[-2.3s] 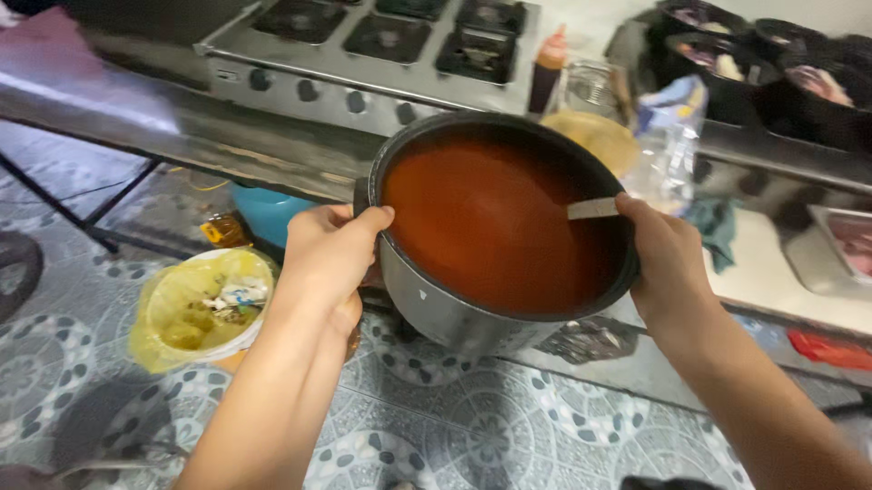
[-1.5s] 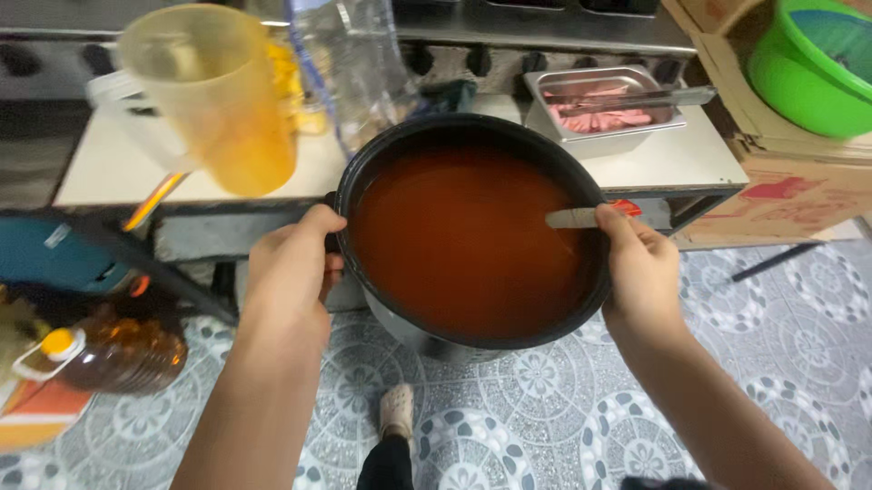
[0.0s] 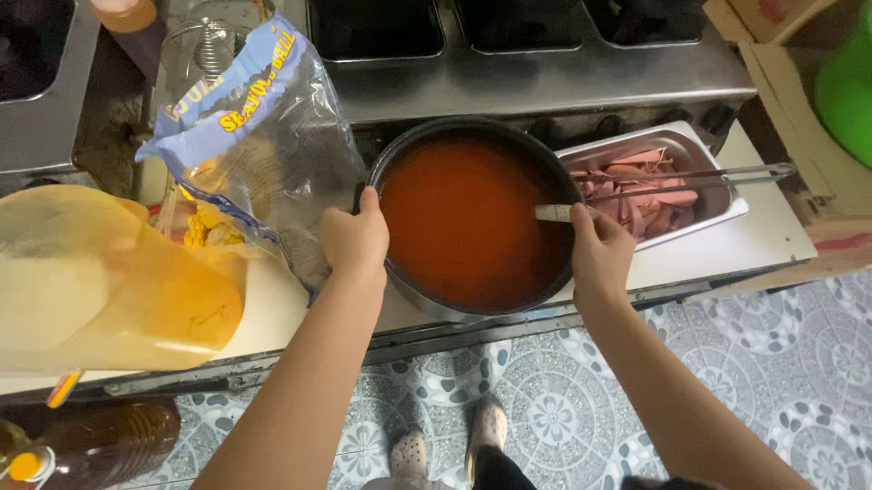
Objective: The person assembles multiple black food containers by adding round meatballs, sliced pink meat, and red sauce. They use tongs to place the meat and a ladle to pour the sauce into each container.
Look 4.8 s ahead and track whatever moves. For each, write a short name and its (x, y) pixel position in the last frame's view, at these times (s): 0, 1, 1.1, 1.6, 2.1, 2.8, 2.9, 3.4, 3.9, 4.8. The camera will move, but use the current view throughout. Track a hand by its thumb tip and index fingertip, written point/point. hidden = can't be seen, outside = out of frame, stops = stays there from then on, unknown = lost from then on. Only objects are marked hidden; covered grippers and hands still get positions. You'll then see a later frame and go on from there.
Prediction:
large dark sauce pot: (471, 218) (452, 193) stops
metal ladle: (548, 212) (489, 163) (465, 173) (438, 172) (486, 192) (464, 175) (465, 182) (508, 159) (488, 160) (485, 134)
left hand: (369, 187)/(359, 215) (327, 202)/(305, 205) (326, 204)/(306, 206) (327, 209)/(310, 213) (331, 210)/(316, 211) (333, 207)/(316, 211) stops
right hand: (579, 209)/(569, 209) (484, 144)/(478, 132) (466, 148)/(460, 135) (459, 149)/(442, 155) (496, 152)/(484, 166) (488, 154)/(470, 161) (489, 155)/(471, 165) (519, 129)/(505, 138) (517, 121)/(498, 136) (561, 71)/(531, 85)

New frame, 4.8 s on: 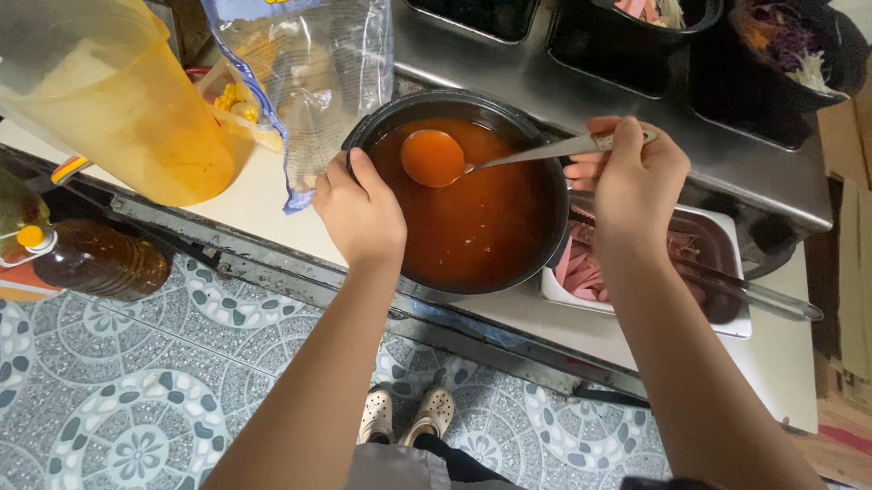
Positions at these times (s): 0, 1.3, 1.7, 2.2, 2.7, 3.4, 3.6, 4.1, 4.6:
metal ladle: (525, 155) (552, 150) (541, 126) (517, 108) (530, 72) (533, 72) (552, 55) outside outside
left hand: (357, 154)/(344, 154) (345, 128)/(348, 131) (329, 131)/(328, 133) (316, 144)/(313, 147) (324, 97)/(316, 98) (298, 74)/(305, 79) (300, 46)/(308, 53) outside outside
right hand: (627, 126)/(591, 128) (675, 109)/(632, 119) (655, 72)/(615, 91) (616, 31)/(584, 54) outside/(589, 12) outside/(601, 8) outside outside outside

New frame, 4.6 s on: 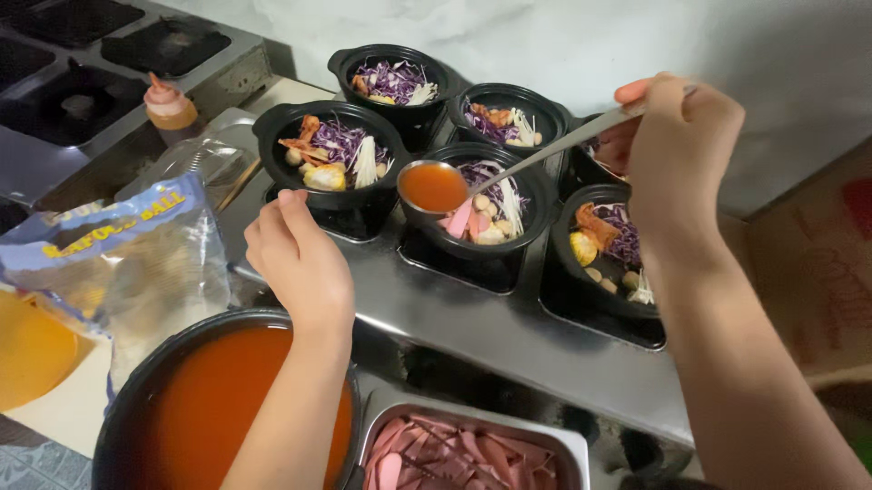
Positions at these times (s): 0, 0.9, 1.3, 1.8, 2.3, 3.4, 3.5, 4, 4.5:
metal ladle: (538, 155) (559, 156) (542, 159) (337, 283) (283, 361) (332, 336) (335, 335) (356, 309) (430, 225)
left hand: (287, 200)/(304, 195) (346, 195)/(359, 198) (318, 209)/(333, 208) (75, 362)/(110, 343) (98, 426)/(115, 404) (98, 421)/(123, 396) (99, 422)/(124, 397) (118, 398)/(138, 374) (211, 311)/(223, 298)
right hand: (664, 86)/(620, 103) (628, 126)/(605, 139) (615, 155)/(590, 157) (409, 234)/(391, 246) (331, 325)/(327, 327) (409, 273)/(383, 293) (410, 272)/(385, 292) (438, 241)/(409, 265) (539, 152)/(501, 170)

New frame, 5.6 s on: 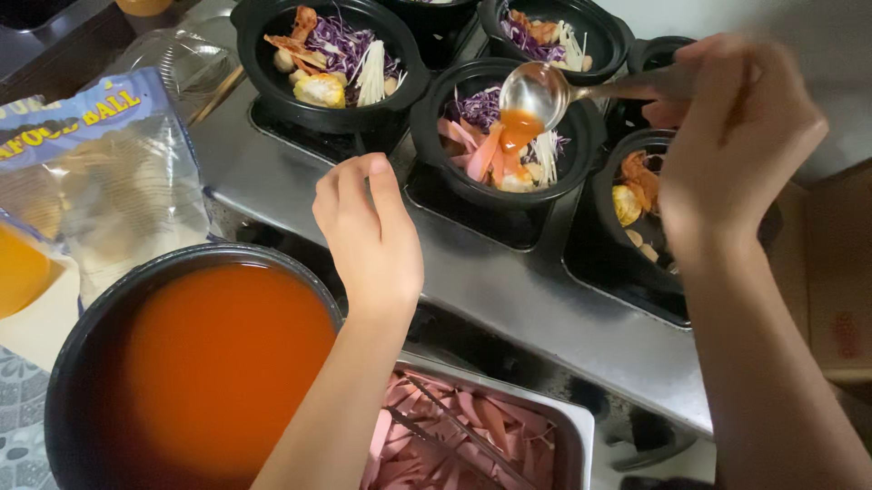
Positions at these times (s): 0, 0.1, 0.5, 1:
metal ladle: (620, 88) (614, 86) (578, 104) (286, 271)
left hand: (382, 171)/(384, 164) (378, 171)/(379, 163) (300, 183)/(311, 175) outside/(33, 292)
right hand: (733, 65)/(688, 75) (702, 80)/(663, 89) (729, 87)/(668, 98) (384, 212)/(364, 225)

